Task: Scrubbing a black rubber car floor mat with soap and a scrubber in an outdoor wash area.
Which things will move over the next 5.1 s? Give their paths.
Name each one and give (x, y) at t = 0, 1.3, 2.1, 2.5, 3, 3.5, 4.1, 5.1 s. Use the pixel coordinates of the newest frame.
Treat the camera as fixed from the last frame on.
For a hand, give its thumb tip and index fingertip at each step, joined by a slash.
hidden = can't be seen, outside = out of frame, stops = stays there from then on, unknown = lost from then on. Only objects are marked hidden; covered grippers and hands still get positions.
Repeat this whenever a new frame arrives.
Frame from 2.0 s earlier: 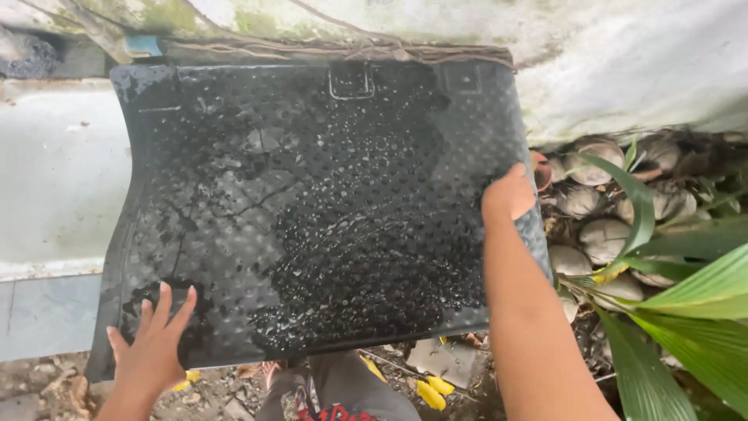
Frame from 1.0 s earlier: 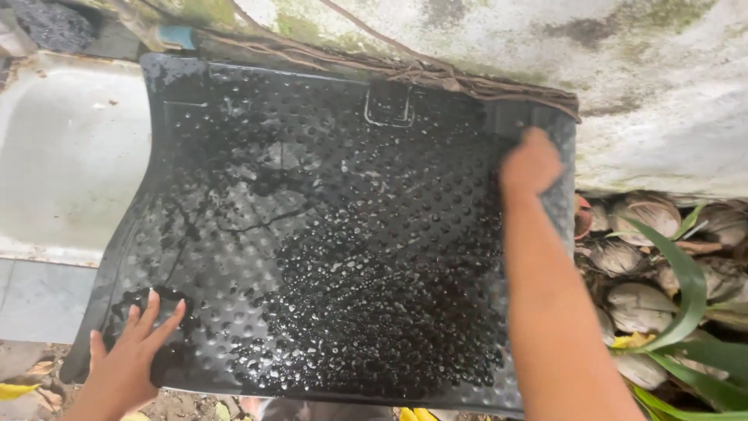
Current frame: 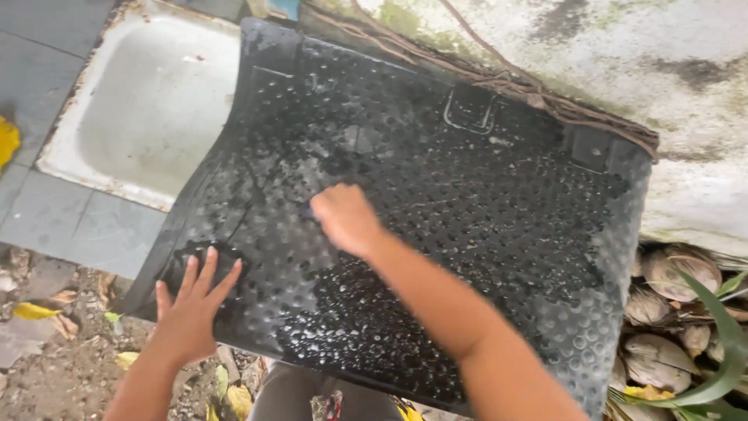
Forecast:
black rubber car floor mat: (403, 234) (382, 226) (386, 218) (375, 213) (372, 208) (364, 200) (373, 212) (383, 235)
dark blue scrubbing cloth: (311, 210) (343, 150) (437, 118) (340, 75) (319, 66) (300, 48) (262, 91) (275, 230)
left hand: (192, 339)/(239, 262) (217, 155)/(221, 132) (225, 121)/(230, 104) (228, 91)/(229, 66) (230, 93)/(226, 68) (228, 94)/(228, 65) (229, 109)/(238, 118) (209, 207)/(193, 185)
right hand: (330, 214)/(331, 220) (342, 150)/(341, 145) (454, 118)/(474, 108) (339, 73)/(342, 64) (316, 68)/(323, 65) (296, 44)/(299, 41) (257, 104)/(264, 96) (263, 228)/(277, 229)

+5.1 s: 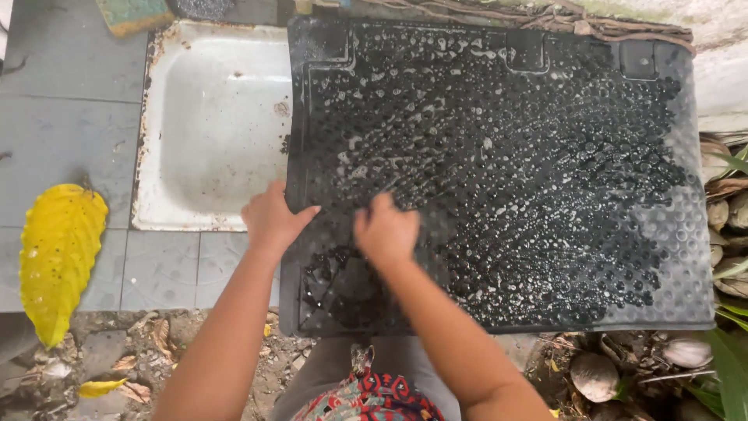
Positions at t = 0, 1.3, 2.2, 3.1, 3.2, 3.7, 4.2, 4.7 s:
black rubber car floor mat: (493, 181) (497, 189) (487, 196) (488, 194) (492, 192) (482, 192) (488, 181) (485, 175)
dark blue scrubbing cloth: (372, 213) (365, 291) (337, 303) (374, 213) (377, 204) (316, 214) (318, 163) (306, 157)
left hand: (315, 206)/(287, 191) (294, 310)/(284, 307) (287, 309)/(287, 301) (286, 315)/(296, 310) (285, 315)/(293, 308) (286, 318)/(294, 310) (287, 306)/(281, 295) (290, 311)/(287, 322)
right hand: (360, 214)/(374, 211) (368, 299)/(371, 298) (337, 324)/(339, 320) (374, 211)/(377, 214) (373, 202)/(381, 202) (310, 218)/(313, 210) (315, 165)/(319, 166) (315, 159)/(319, 169)

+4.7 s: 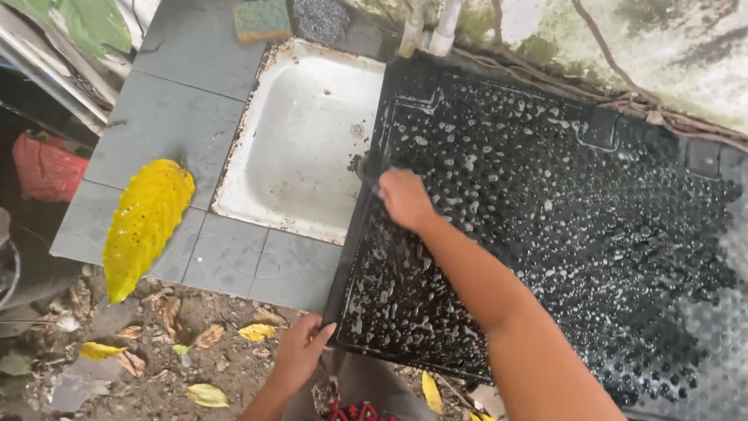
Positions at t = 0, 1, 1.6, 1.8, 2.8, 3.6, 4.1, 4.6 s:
dark blue scrubbing cloth: (379, 185) (350, 260) (330, 328) (362, 269) (401, 69) (590, 121) (608, 201) (538, 241)
left hand: (333, 326)/(327, 336) (333, 336)/(335, 335) (326, 343)/(330, 330) (331, 343)/(332, 331) (347, 322)/(360, 291) (346, 298)/(349, 289) (302, 261)/(304, 243) (232, 267)/(229, 241)
right hand: (386, 187)/(388, 197) (351, 265)/(354, 261) (330, 337)/(332, 331) (355, 275)/(359, 268) (407, 90)/(398, 86) (582, 124)/(593, 130) (612, 199)/(620, 200) (547, 244)/(549, 252)

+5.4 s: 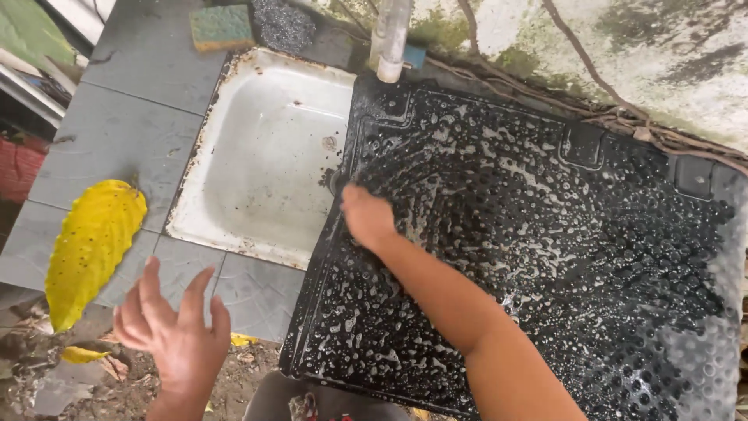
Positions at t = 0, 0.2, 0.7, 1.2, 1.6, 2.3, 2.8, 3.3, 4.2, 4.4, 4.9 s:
black rubber car floor mat: (532, 269) (532, 269) (532, 269) (532, 269) (532, 269) (528, 291) (507, 289) (465, 272) (486, 281) (530, 305) (473, 266)
dark blue scrubbing cloth: (349, 193) (369, 187) (376, 230) (441, 336) (308, 339) (455, 339) (608, 335) (690, 362) outside outside outside
left hand: (208, 291)/(204, 267) (217, 293)/(212, 269) (162, 336)/(154, 313) (69, 395)/(49, 378) (97, 411)/(77, 394) (337, 247)/(306, 220) (320, 223)/(301, 226) (266, 218)/(252, 217) (269, 219)/(258, 207) (278, 219)/(275, 211) unknown
right hand: (349, 202)/(349, 214) (389, 189)/(387, 199) (381, 225)/(384, 236) (454, 363)/(456, 357) (330, 353)/(325, 351) (454, 344)/(468, 337) (611, 340)/(604, 345) (691, 360)/(701, 373) outside outside outside

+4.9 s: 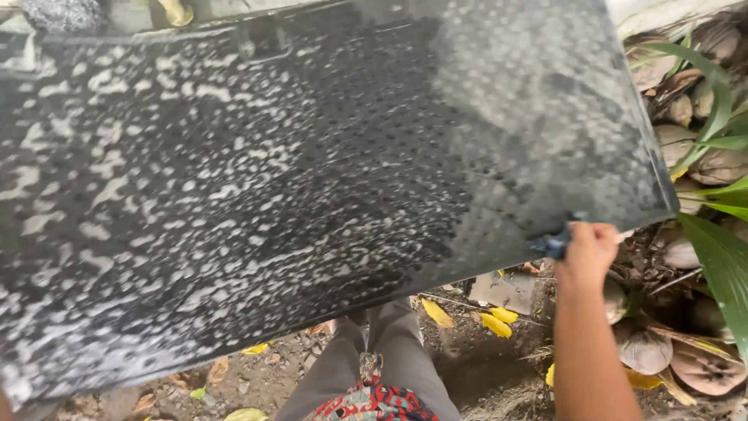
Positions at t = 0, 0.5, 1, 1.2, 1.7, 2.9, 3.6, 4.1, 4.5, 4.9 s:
black rubber car floor mat: (298, 175) (329, 164) (337, 158) stops
dark blue scrubbing cloth: (556, 241) (583, 215) (366, 150) (484, 92) (432, 70) (375, 34) (356, 30) outside outside (390, 10)
right hand: (570, 229)/(586, 229) (596, 193)/(610, 198) (359, 160)/(366, 160) (482, 85)/(484, 89) (436, 66)/(437, 74) (385, 34)/(390, 42) (369, 40)/(353, 32) (350, 10)/(341, 1) outside/(399, 3) (389, 5)/(389, 8)

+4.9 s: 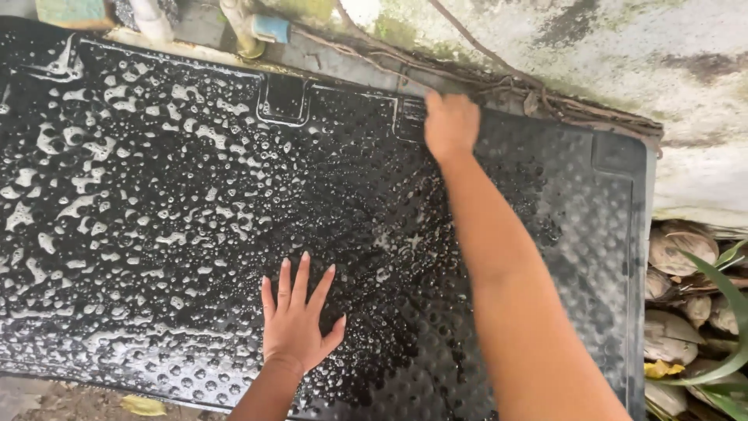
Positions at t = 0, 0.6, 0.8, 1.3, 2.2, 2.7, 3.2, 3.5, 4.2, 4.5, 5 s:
dark blue scrubbing cloth: (432, 110) (443, 122) (447, 107) (494, 127) (564, 146) (436, 241) (347, 286) (531, 309) (404, 312) (388, 314) (458, 254)
left hand: (345, 312)/(331, 263) (345, 312)/(331, 264) (344, 313)/(331, 264) (345, 310)/(332, 263) (340, 309)/(328, 262) (334, 308)/(321, 259) (325, 309)/(316, 271) (260, 353)/(260, 314) (244, 406)/(279, 334) (244, 408)/(278, 335) (242, 415)/(278, 337)
right hand: (433, 105)/(432, 107) (450, 125)/(448, 125) (453, 110)/(453, 107) (506, 129)/(501, 128) (574, 152)/(575, 140) (435, 245)/(439, 248) (348, 294)/(348, 296) (530, 305)/(536, 312) (409, 315)/(418, 311) (381, 325)/(394, 310) (463, 256)/(473, 232)

